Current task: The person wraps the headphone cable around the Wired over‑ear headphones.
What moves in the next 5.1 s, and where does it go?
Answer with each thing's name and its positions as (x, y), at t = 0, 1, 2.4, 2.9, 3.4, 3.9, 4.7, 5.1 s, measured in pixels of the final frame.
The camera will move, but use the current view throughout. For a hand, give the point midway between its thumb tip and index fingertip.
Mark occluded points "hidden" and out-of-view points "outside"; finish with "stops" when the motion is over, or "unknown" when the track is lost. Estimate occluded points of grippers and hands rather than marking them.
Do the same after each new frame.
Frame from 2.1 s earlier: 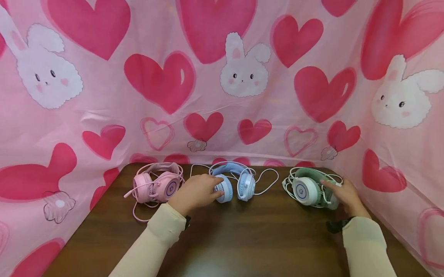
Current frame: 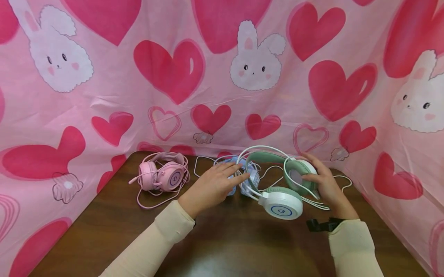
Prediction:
green and white wired headphones: (280, 183) (279, 195) (293, 195) (283, 176) (268, 161) (248, 145) (235, 146) (239, 155)
left hand: (241, 183) (245, 210) (244, 204) (242, 195) (237, 184) (221, 169) (215, 167) (218, 176)
right hand: (303, 163) (298, 175) (313, 168) (290, 175) unknown

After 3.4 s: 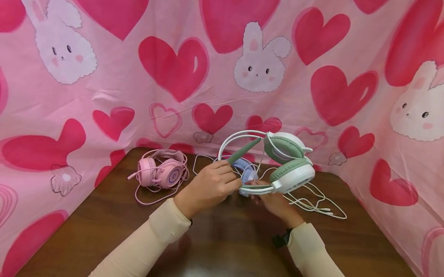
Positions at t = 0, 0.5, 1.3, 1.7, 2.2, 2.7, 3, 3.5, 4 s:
green and white wired headphones: (269, 162) (249, 145) (235, 146) (239, 155) (248, 174) (252, 190) (252, 194) (256, 199) (265, 209)
left hand: (237, 184) (222, 168) (215, 166) (218, 175) (222, 191) (221, 202) (220, 206) (224, 209) (221, 217)

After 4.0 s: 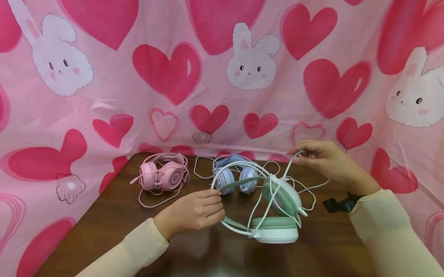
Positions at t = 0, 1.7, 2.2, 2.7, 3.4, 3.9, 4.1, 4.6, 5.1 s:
green and white wired headphones: (261, 203) (269, 188) (267, 164) (254, 155) (237, 145) (232, 145) (227, 144) (228, 150) (232, 151)
left hand: (219, 213) (226, 206) (230, 192) (225, 183) (217, 172) (215, 170) (209, 168) (208, 172) (214, 175)

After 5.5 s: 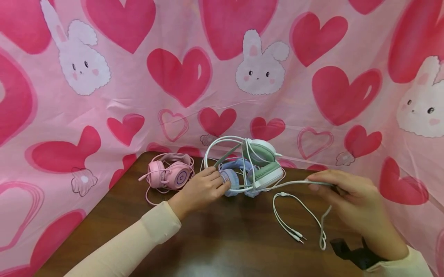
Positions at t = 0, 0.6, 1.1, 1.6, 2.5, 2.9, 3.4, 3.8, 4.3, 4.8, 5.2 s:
green and white wired headphones: (247, 164) (258, 183) (263, 199) (267, 205) (273, 213) (273, 210) (272, 202) (279, 195) (278, 184) (275, 168) (269, 156)
left hand: (226, 184) (230, 199) (226, 208) (227, 215) (230, 222) (229, 217) (229, 212) (236, 208) (241, 201) (244, 189) (241, 180)
right hand: (314, 190) (304, 172) (297, 168) (297, 166) (293, 169) (294, 169) (294, 173) unknown

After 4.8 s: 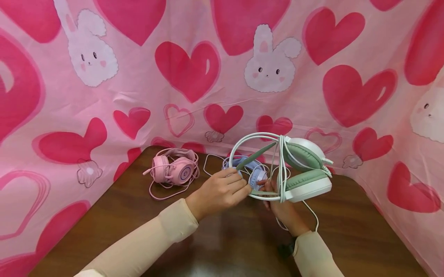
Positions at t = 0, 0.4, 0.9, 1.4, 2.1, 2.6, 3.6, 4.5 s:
green and white wired headphones: (282, 168) (276, 156) (267, 152) (263, 151) (261, 150) (261, 151) (261, 159) (259, 169)
left hand: (249, 188) (247, 179) (242, 174) (240, 172) (238, 170) (237, 170) (237, 177) (237, 184)
right hand: (262, 187) (259, 194) (260, 196) (259, 197) (263, 201) (274, 207) (294, 207) (329, 198)

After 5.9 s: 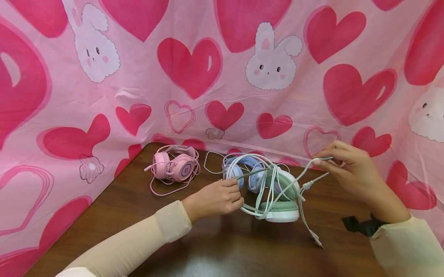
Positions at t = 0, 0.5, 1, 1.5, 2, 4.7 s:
green and white wired headphones: (266, 189) (271, 199) (276, 206) (278, 208) (280, 213) (288, 169)
left hand: (240, 200) (241, 206) (241, 212) (240, 212) (239, 214) (256, 185)
right hand: (317, 165) (314, 163) (313, 163) (313, 168) (310, 175) (269, 187)

